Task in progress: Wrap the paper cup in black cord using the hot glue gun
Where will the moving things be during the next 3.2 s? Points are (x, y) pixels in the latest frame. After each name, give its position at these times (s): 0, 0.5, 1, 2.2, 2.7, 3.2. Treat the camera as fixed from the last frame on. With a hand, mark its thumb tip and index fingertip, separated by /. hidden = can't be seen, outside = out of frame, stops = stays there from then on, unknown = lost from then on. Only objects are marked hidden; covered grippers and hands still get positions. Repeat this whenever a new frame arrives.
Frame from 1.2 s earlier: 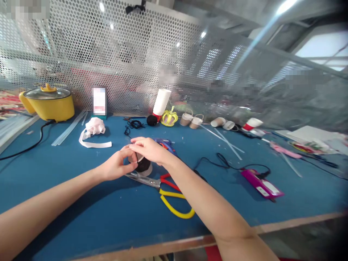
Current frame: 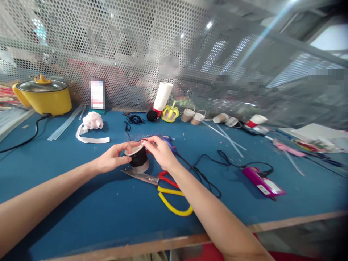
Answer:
blue hot glue gun: (167, 141) (167, 141) (167, 141) (167, 141) (162, 140) (165, 132)
black cord: (133, 141) (132, 141) (133, 141) (135, 140) (129, 138) (129, 136)
left hand: (136, 158)/(130, 156) (139, 161)/(139, 155) (138, 156)/(140, 154) (137, 153)/(134, 156) (134, 152)/(131, 153) (133, 150)/(129, 151)
right hand: (143, 142)/(145, 144) (143, 142)/(145, 146) (142, 144)/(145, 148) (141, 149)/(144, 151) (168, 146)/(169, 146) (162, 141)/(163, 140)

